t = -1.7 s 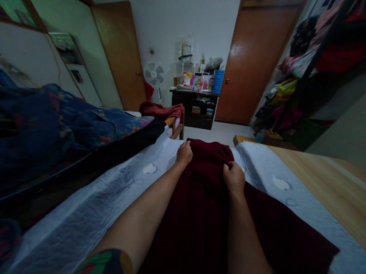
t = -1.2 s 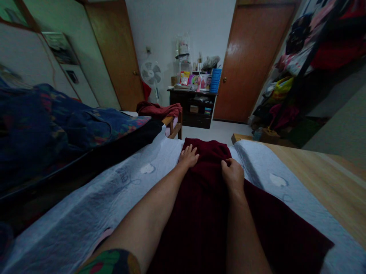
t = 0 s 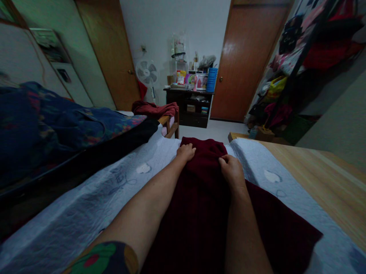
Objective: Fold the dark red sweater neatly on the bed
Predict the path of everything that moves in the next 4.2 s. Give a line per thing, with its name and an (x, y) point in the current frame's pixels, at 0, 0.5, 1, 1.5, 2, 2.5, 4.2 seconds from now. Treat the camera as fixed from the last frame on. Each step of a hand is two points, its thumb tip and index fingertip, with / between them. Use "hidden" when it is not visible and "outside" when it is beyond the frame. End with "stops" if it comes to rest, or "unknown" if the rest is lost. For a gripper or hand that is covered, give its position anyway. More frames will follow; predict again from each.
dark red sweater: (202, 196) (202, 195) (201, 194) (199, 198) (202, 203) (209, 212) (205, 239)
left hand: (195, 149)/(193, 148) (194, 150)/(192, 142) (192, 150)/(190, 146) (196, 171)/(189, 162) (196, 172)/(193, 164) (197, 172)/(191, 165) (201, 184)/(193, 171)
right hand: (220, 159)/(218, 160) (223, 160)/(219, 159) (226, 155)/(221, 151) (208, 165)/(209, 161) (218, 175)/(219, 164) (265, 224)/(265, 208) outside

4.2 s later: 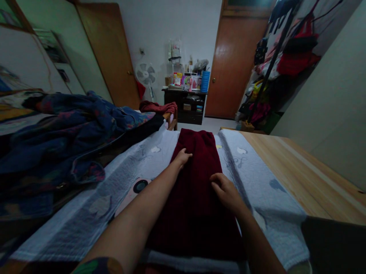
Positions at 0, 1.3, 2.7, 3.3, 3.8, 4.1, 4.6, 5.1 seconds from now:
dark red sweater: (197, 175) (196, 176) (191, 174) (193, 173) (193, 174) (192, 176) (192, 177) (189, 175)
left hand: (195, 152)/(190, 148) (189, 194)/(183, 174) (183, 165)/(183, 151) (181, 194)/(184, 184) (183, 217)/(185, 198) (170, 211)/(182, 198) (171, 221)/(182, 206) (179, 157)/(178, 150)
right hand: (213, 184)/(209, 182) (216, 215)/(205, 198) (193, 180)/(188, 170) (197, 202)/(191, 193) (204, 218)/(197, 204) (203, 212)/(194, 204) (195, 211)/(193, 212) (189, 156)/(185, 149)

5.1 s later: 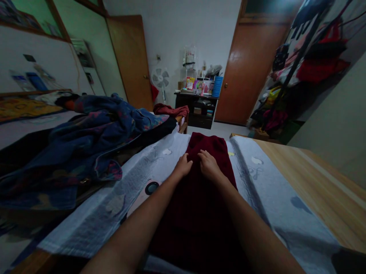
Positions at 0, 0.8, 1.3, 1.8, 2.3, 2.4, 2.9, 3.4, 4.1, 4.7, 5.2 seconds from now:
dark red sweater: (201, 181) (204, 171) stops
left hand: (192, 162)/(190, 155) (197, 152)/(196, 150) (199, 153)/(199, 150) (199, 152)/(200, 151) (196, 154)/(200, 146) stops
right hand: (202, 162)/(198, 154) (204, 152)/(202, 152) (206, 135)/(205, 136) (204, 139)/(205, 139) (205, 137)/(206, 140) (207, 134)/(206, 138) (203, 136)/(203, 138) (203, 134)/(204, 134) (196, 140)/(193, 138) (199, 140)/(200, 136) (206, 143)/(201, 140)

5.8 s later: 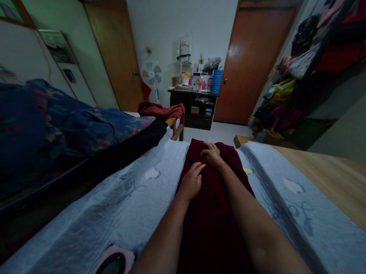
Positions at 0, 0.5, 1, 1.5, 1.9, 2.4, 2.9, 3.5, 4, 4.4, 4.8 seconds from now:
dark red sweater: (210, 200) (210, 200) (209, 200) (211, 202) (210, 201) (211, 205) (214, 212) (217, 218) (215, 213) (215, 214) (215, 227)
left hand: (199, 176)/(207, 165) (198, 175)/(202, 164) (196, 176)/(199, 166) (195, 177)/(197, 167) (195, 176)/(197, 167) (203, 178)/(201, 169) (201, 178)/(201, 168) (224, 200)/(220, 181) (220, 202)/(219, 182) (221, 202)/(219, 182) (219, 210)/(220, 189)
right hand: (207, 156)/(200, 156) (205, 152)/(200, 152) (199, 151)/(199, 151) (202, 157)/(198, 150) (197, 161)/(196, 153) (206, 159)/(203, 153) (205, 203)/(205, 184) (244, 179)/(244, 170) (238, 172)/(234, 172) (235, 180)/(241, 171) (226, 226)/(228, 202)

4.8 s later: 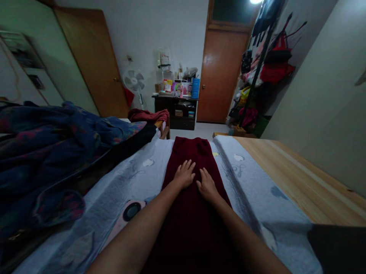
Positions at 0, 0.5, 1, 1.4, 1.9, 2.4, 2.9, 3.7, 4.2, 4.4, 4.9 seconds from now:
dark red sweater: (192, 184) (193, 189) (193, 186) (194, 187) (192, 192) (194, 194) stops
left hand: (194, 175)/(195, 164) (190, 205)/(192, 189) (190, 205)/(193, 190) (191, 205)/(194, 193) (191, 241)/(197, 235) (191, 240)/(193, 239) (191, 259)/(195, 238) (167, 242)/(178, 228) (169, 248)/(183, 236) (169, 251)/(183, 239) (167, 249)/(180, 236)
right hand: (198, 182)/(199, 170) (194, 209)/(191, 194) (194, 210)/(191, 194) (196, 233)/(192, 212) (204, 244)/(193, 236) (209, 250)/(198, 248) (207, 260)/(196, 234) (210, 245)/(199, 232) (211, 247)/(197, 234) (212, 249)/(197, 240) (212, 252)/(198, 238)

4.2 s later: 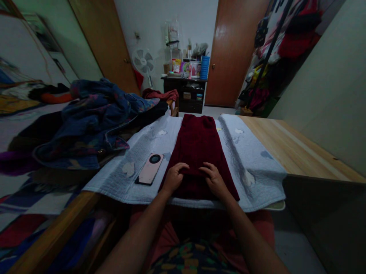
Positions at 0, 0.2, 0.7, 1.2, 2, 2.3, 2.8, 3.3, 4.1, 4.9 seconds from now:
left hand: (180, 175)/(190, 169) (181, 176)/(190, 170) (179, 175)/(187, 170) (191, 179)/(191, 173) (199, 179)/(201, 168) (199, 179)/(201, 170) (199, 179)/(201, 170) (198, 179)/(200, 170) (198, 179)/(200, 170) (198, 181)/(207, 175)
right hand: (208, 178)/(199, 170) (208, 178)/(199, 172) (208, 180)/(199, 172) (205, 174)/(205, 176) (206, 164)/(201, 163) (199, 159)/(198, 152) (198, 157)/(200, 149) (203, 174)/(201, 166) (217, 158)/(222, 150) (210, 162)/(215, 154)

